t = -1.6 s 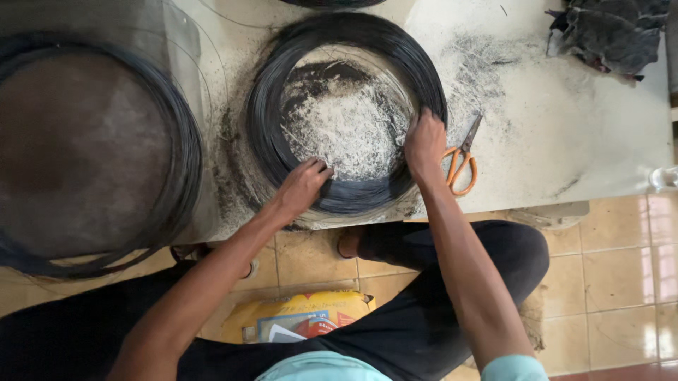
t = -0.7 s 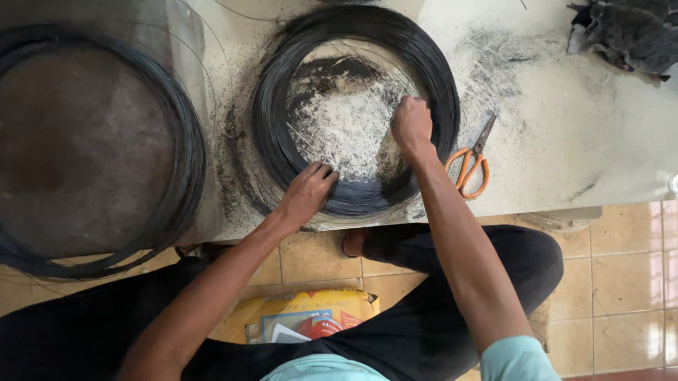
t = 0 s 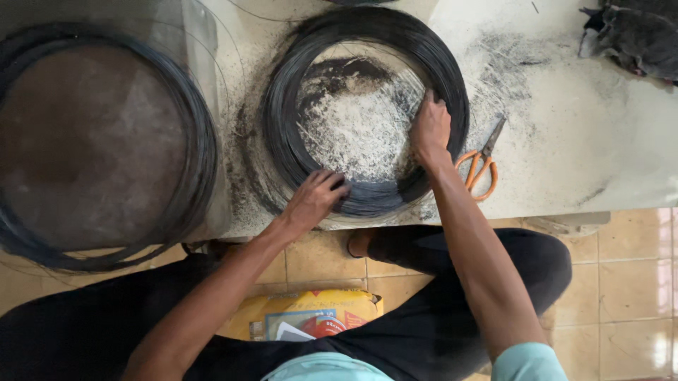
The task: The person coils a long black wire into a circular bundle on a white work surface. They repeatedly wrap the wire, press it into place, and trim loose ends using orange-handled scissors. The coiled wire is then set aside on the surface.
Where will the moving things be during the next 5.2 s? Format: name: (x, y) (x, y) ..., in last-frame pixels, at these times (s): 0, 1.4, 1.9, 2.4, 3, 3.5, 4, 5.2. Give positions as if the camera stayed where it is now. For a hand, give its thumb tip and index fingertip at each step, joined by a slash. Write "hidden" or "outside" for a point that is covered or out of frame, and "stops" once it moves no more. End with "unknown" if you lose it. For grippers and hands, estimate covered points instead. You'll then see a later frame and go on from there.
thin bundle of black wire loops: hidden (372, 115) (375, 116) (376, 119) (362, 123) (360, 126) (362, 119) (373, 116)
left hand: (344, 193)/(345, 190) (391, 217)/(398, 206) (355, 230)/(361, 203) (331, 201)/(338, 194) (326, 202)/(329, 202) (304, 196)/(306, 165) (285, 83)/(267, 70) (279, 71)/(278, 44)
right hand: (421, 117)/(430, 95) (458, 136)/(463, 149) (462, 138)/(462, 141) (451, 147)/(466, 142) (358, 189)/(364, 167) (332, 223)/(326, 199) (337, 222)/(329, 207) (346, 231)/(353, 210)

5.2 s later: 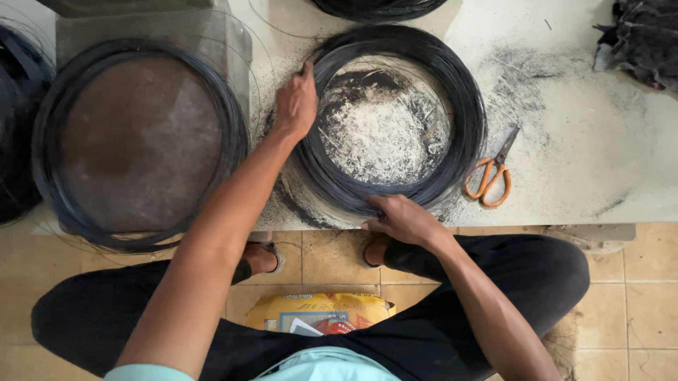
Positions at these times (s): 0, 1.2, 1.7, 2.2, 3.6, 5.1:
thin bundle of black wire loops: (390, 123) (396, 107) (394, 120) (398, 134) (402, 105) (383, 118)
left hand: (307, 84)/(307, 61) (282, 82)/(288, 81) (290, 88)/(294, 92) (296, 111)/(302, 107) (371, 49)/(369, 50) (355, 38)/(367, 34)
right hand: (361, 227)/(369, 208) (483, 128)/(483, 128) (485, 128)/(483, 132) (492, 127)/(490, 132) (497, 89)/(486, 88) (393, 44)/(388, 40)

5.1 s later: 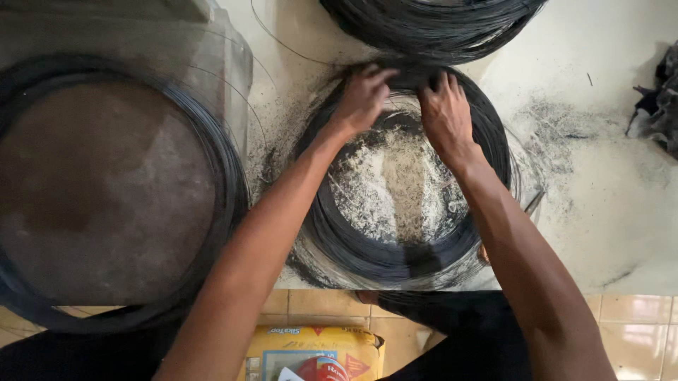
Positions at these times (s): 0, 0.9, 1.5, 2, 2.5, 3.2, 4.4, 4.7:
thin bundle of black wire loops: (405, 175) (420, 177) (419, 187) (433, 240) (410, 235) (406, 270) (487, 255) (476, 212)
left hand: (384, 81)/(397, 72) (385, 80)/(371, 56) (376, 142)/(371, 124) (400, 163)/(404, 162) (368, 270)/(317, 211) (314, 266)/(322, 255) (326, 294)/(333, 284) (320, 278)/(325, 271)
right hand: (428, 93)/(422, 86) (415, 109)/(423, 117) (477, 78)/(496, 111) (306, 323)/(340, 255) (354, 297)/(353, 282) (434, 334)/(387, 311) (545, 264)/(639, 284) (568, 216)/(601, 199)

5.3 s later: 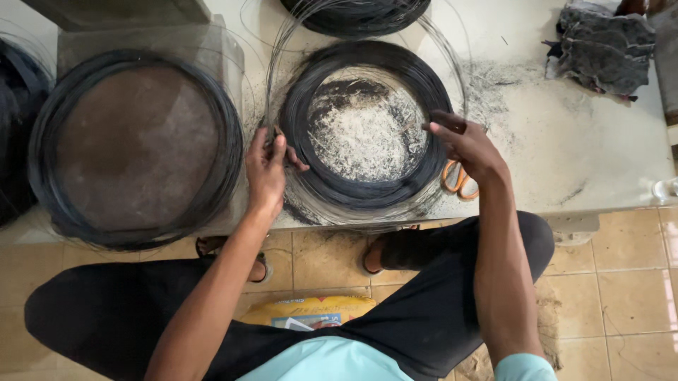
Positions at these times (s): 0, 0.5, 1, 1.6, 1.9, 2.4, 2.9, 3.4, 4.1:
thin bundle of black wire loops: (367, 106) (393, 104) (409, 101) (412, 96) (392, 96) (341, 131) (344, 128) (378, 91) (344, 132)
left hand: (277, 137)/(279, 135) (275, 135)/(279, 137) (281, 111)/(289, 119) (290, 109)/(291, 107) (283, 113)/(282, 108) (276, 105)/(278, 106) (283, 107)/(287, 103) (291, 89)/(288, 83) (289, 115)/(290, 106)
right hand: (429, 126)/(433, 114) (488, 121)/(485, 122) (524, 104)/(506, 112) (530, 100)/(515, 112) (486, 109)/(518, 99) (326, 211)/(328, 200) (360, 214)/(352, 201) (394, 174)/(389, 161) (349, 232)/(373, 218)

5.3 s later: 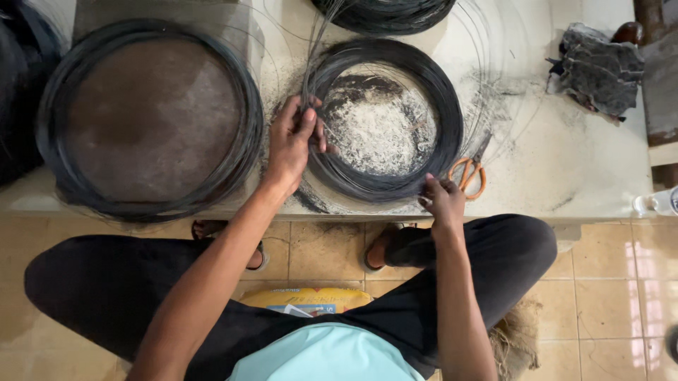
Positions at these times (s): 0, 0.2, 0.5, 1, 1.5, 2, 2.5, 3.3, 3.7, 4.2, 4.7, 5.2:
thin bundle of black wire loops: (396, 90) (412, 92) (407, 93) (409, 103) (416, 110) (412, 116) (412, 122) (397, 132) (384, 122) (389, 127) (387, 135) (424, 139)
left hand: (311, 111)/(320, 106) (314, 118)/(322, 115) (308, 120)/(317, 119) (310, 129)/(314, 128) (313, 137)/(316, 136) (304, 138)/(309, 137) (323, 156)/(311, 140) (310, 147)/(304, 146) (300, 132)/(294, 132) (307, 136)/(302, 133) (320, 143)/(316, 142) (325, 144)/(323, 142)
right hand: (428, 176)/(434, 180) (437, 164)/(465, 171) (439, 170)/(448, 171) (456, 181)/(465, 172) (469, 190)/(472, 187) (469, 194)/(470, 187) (471, 197)/(474, 192) (445, 200)/(454, 194) (441, 181)/(454, 168) (436, 190)/(447, 187) (438, 203)/(433, 200) (478, 213)/(476, 210)

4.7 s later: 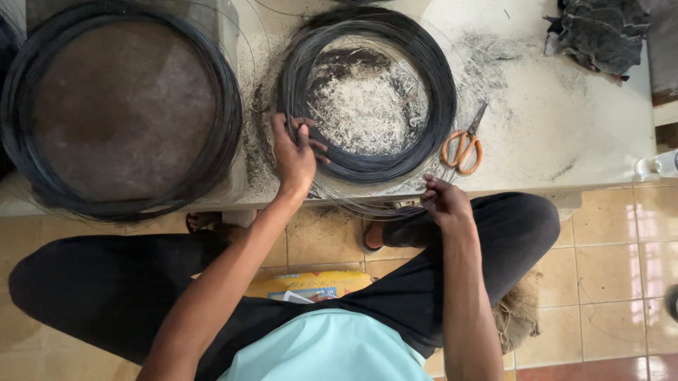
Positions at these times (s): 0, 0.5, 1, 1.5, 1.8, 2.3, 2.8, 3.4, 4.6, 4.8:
thin bundle of black wire loops: (373, 112) (410, 114) (385, 110) (389, 110) (381, 106) (386, 118) (368, 93) (393, 92) (385, 111) (378, 116)
orange-handled scissors: (467, 140) (467, 140) (467, 140) (467, 140) (467, 140) (467, 140) (467, 140) (467, 140) (490, 144) (571, 144)
left hand: (300, 126)/(295, 125) (306, 126)/(303, 125) (294, 122)/(292, 120) (292, 126)/(293, 122) (283, 125)/(280, 112) (292, 108)/(304, 112) (242, 94)/(254, 97) (275, 88)/(288, 89) (293, 98)/(291, 95) (293, 99)/(295, 101)
right hand: (431, 180)/(427, 177) (471, 189)/(469, 186) (447, 171)/(429, 179) (432, 181)/(434, 174) (428, 174)/(435, 175) (457, 178)/(446, 174) (441, 171)/(429, 168) (451, 164)/(442, 177) (478, 152)/(485, 163) (529, 161)/(542, 159)

